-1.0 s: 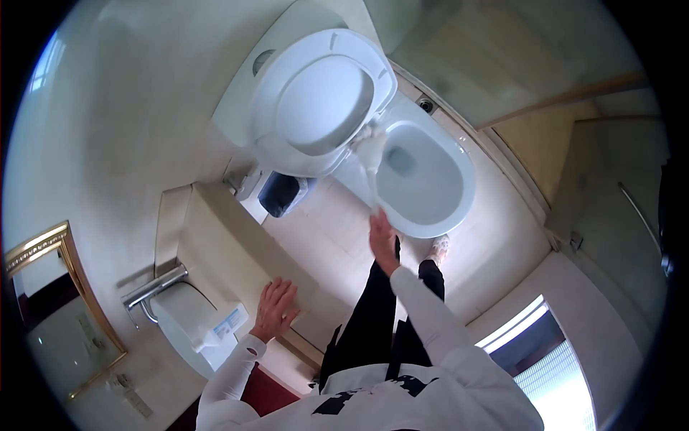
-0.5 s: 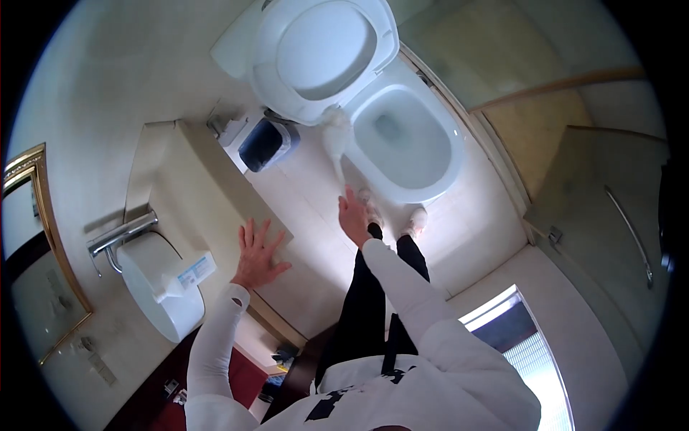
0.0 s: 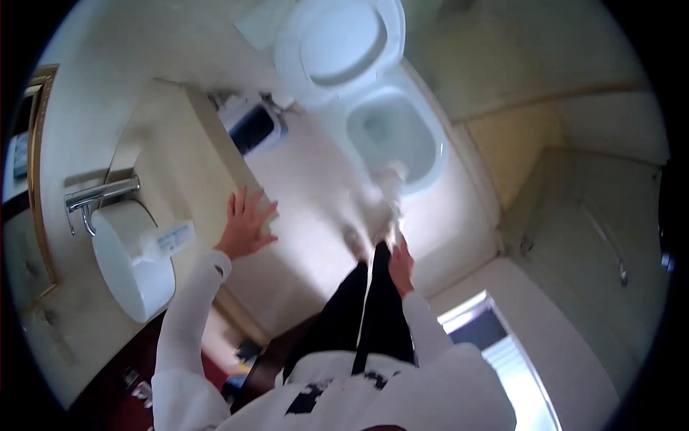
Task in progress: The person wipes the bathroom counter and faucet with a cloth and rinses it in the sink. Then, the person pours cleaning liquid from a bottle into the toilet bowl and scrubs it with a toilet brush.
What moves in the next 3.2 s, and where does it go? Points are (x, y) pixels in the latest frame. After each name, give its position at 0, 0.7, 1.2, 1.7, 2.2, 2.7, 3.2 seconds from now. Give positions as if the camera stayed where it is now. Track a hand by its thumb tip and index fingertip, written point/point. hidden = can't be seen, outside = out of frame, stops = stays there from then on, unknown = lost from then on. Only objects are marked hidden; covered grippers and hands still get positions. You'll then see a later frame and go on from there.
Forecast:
white toilet brush: (392, 192) (361, 15) (308, 116) (398, 51) (298, 84) (400, 82) (326, 135)
right hand: (394, 243)/(401, 230) (336, 81)/(337, 71) (324, 191)/(331, 169) (390, 96)/(387, 90) (316, 176)/(322, 152) (397, 129)/(401, 119) (336, 187)/(342, 173)

